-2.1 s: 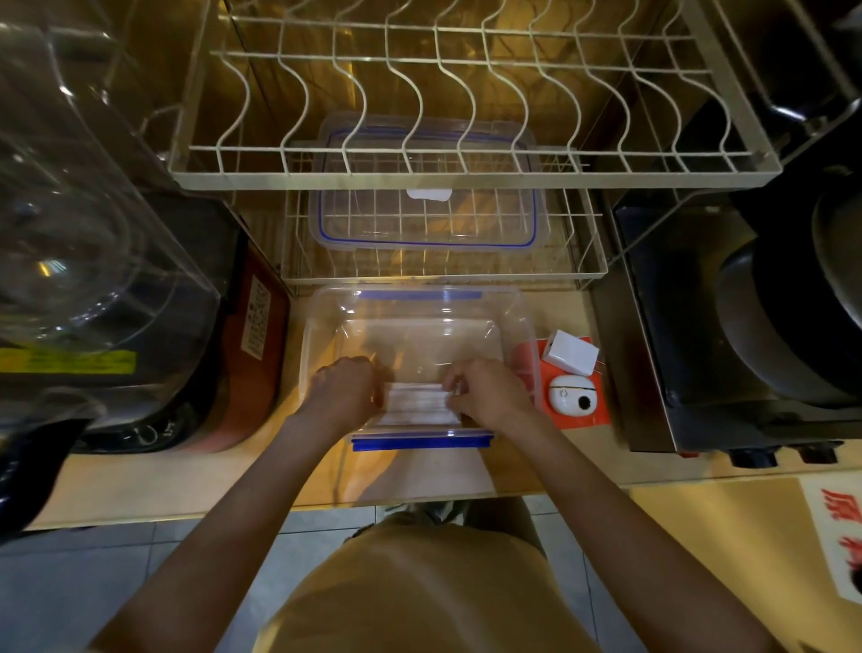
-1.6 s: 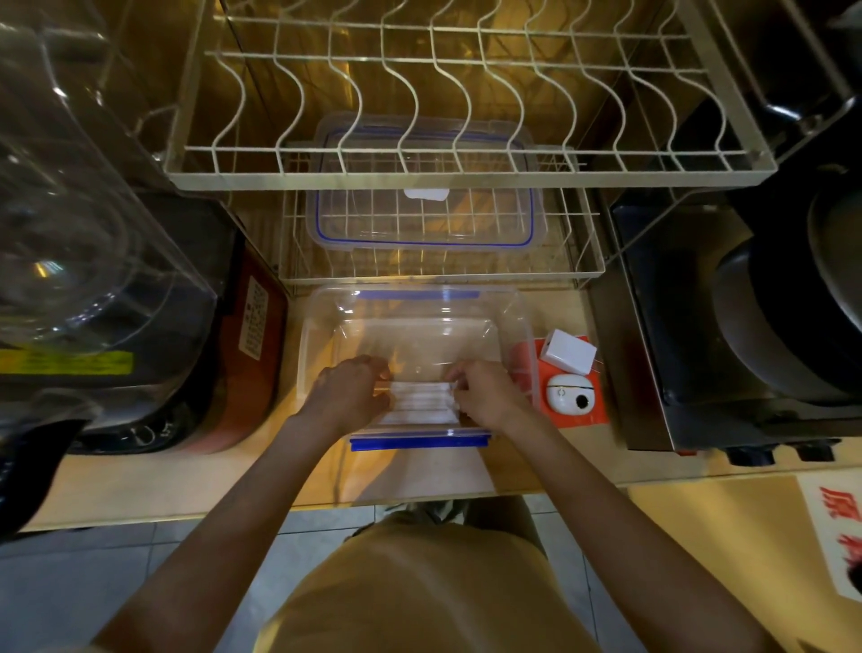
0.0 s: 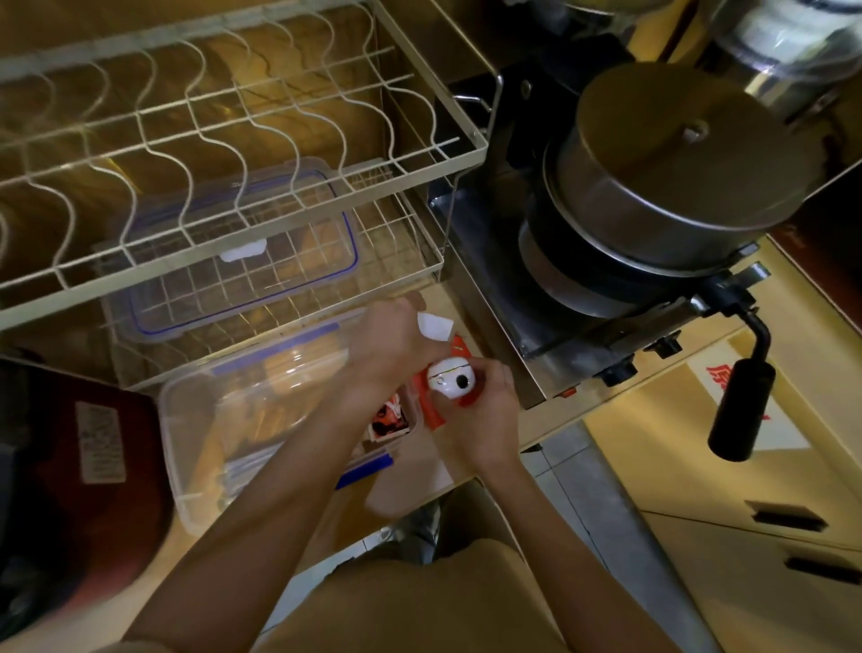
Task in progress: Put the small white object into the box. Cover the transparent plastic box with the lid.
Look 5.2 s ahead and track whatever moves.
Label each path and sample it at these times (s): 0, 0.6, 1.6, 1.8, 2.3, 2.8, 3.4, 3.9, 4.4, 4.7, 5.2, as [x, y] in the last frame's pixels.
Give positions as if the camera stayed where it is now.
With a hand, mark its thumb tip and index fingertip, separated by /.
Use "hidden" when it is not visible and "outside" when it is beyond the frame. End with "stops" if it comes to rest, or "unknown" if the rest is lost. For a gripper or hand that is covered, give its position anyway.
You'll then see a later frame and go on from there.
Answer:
small white rectangular block: [432, 327] [314, 377] [317, 375] [321, 370] [327, 366] stops
white rounded case with black dot: [451, 377] [353, 358] [353, 357] [356, 354] stops
flat red packet: [442, 390] [442, 390] [442, 390] [442, 390] [442, 390] [442, 390] [452, 375] [441, 330] [271, 386] [257, 405] [256, 408]
left hand: [452, 346]/[423, 317] [340, 398]/[308, 348] [317, 398]/[309, 369] [322, 388]/[316, 367] [334, 382]/[322, 365] [422, 310]/[406, 324] [447, 341]/[436, 332] [425, 292]/[407, 272] [236, 386]/[226, 382] [237, 424]/[194, 406] [265, 449]/[194, 406]
right hand: [428, 390]/[461, 361] [336, 369]/[364, 338] [347, 390]/[344, 361] [345, 390]/[347, 355] [340, 380]/[340, 348] [472, 370]/[456, 367] [475, 391]/[462, 391] [487, 337]/[473, 338] [308, 368]/[294, 351] [286, 399]/[278, 370] [289, 408]/[276, 385]

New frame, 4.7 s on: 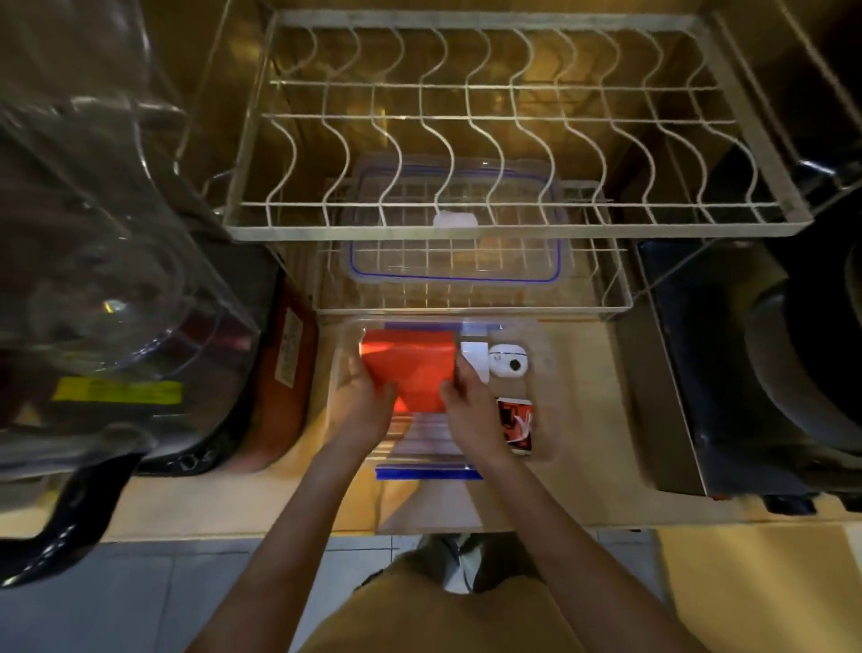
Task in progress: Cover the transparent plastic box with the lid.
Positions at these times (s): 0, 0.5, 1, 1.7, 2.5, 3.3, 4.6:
flat red packet: [408, 369] [408, 371] [406, 377] [410, 375] [407, 388] stops
clear lid with blue seal: [454, 224] [454, 224] [454, 224] [454, 224] [455, 229] [510, 344] [453, 395]
left hand: [390, 380]/[357, 347] [406, 413]/[367, 349] [404, 420]/[369, 358] [407, 410]/[369, 350] [414, 297]/[409, 246] [401, 379]/[423, 359] [354, 375]/[341, 367]
right hand: [441, 377]/[439, 346] [439, 385]/[435, 359] [438, 391]/[440, 371] [439, 391]/[439, 366] [540, 296]/[526, 240] [595, 368]/[632, 299] [553, 372]/[554, 344]

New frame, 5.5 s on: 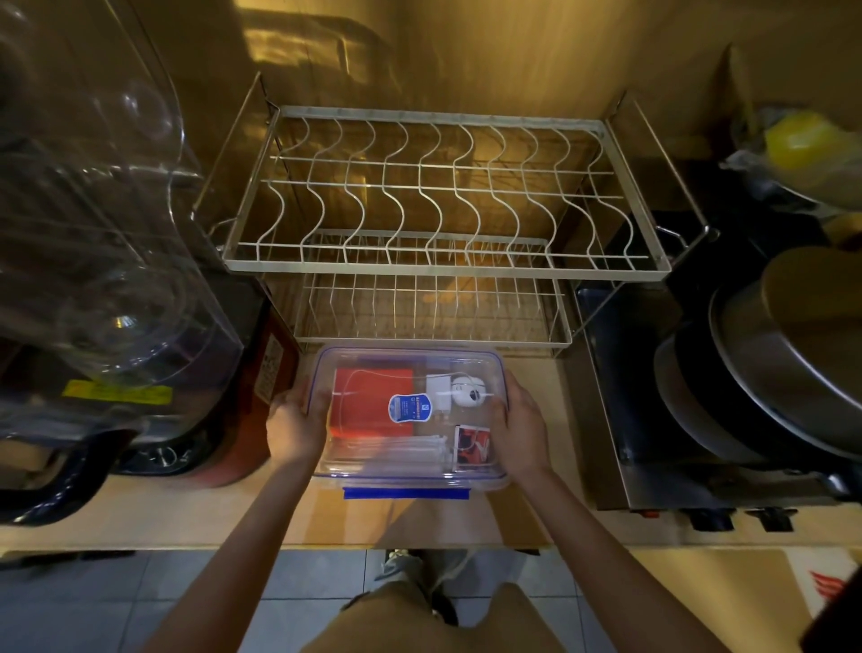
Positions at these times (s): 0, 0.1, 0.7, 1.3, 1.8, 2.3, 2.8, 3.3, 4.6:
small white rectangular block: [439, 392] [439, 392] [439, 392] [439, 392] [439, 392] [439, 392] [439, 392] [439, 392] [507, 299]
white rounded case with black dot: [469, 392] [469, 392] [469, 392] [469, 392] [469, 392] [469, 392] [469, 392] [469, 392] [557, 289]
flat red packet: [372, 403] [372, 403] [372, 403] [372, 403] [372, 403] [372, 403] [372, 403] [372, 403] [379, 298]
clear lid with blue seal: [408, 413] [408, 414] [410, 429] [412, 433] [412, 430] [412, 426] [411, 426] [411, 425] [468, 275]
transparent plastic box with blue clips: [409, 429] [409, 429] [409, 429] [409, 429] [409, 429] [409, 429] [409, 429] [409, 429] [471, 423]
bundle of white wrapped straws: [388, 452] [388, 452] [388, 452] [388, 452] [388, 452] [388, 452] [388, 452] [388, 452] [424, 451]
left hand: [325, 388]/[305, 379] [325, 391]/[304, 381] [321, 408]/[305, 403] [321, 408]/[305, 398] [321, 406]/[305, 398] [321, 405]/[307, 398] [321, 404]/[304, 396] [322, 403]/[302, 393] [263, 251]/[238, 286]
right hand: [491, 393]/[496, 361] [489, 392]/[491, 366] [394, 365]/[417, 363] [390, 371]/[418, 354] [407, 367]/[413, 341] [422, 527]/[416, 468] [419, 520]/[413, 466] [444, 458]/[436, 436] [667, 278]/[642, 301]

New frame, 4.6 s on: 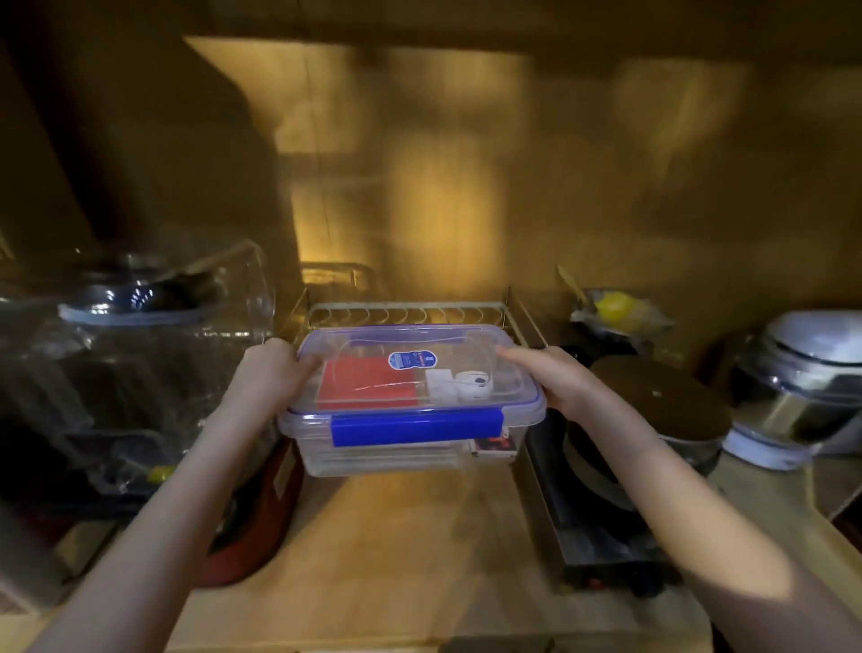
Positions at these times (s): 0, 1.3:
small white rectangular block: [439, 386] [406, 314]
white rounded case with black dot: [473, 385] [430, 311]
flat red packet: [366, 382] [362, 307]
clear lid with blue seal: [412, 368] [380, 297]
transparent plastic box with blue clips: [412, 434] [379, 336]
bundle of white wrapped straws: [388, 456] [378, 353]
left hand: [316, 350]/[299, 371] [366, 289]/[351, 291]
right hand: [492, 353]/[491, 368] [448, 290]/[443, 304]

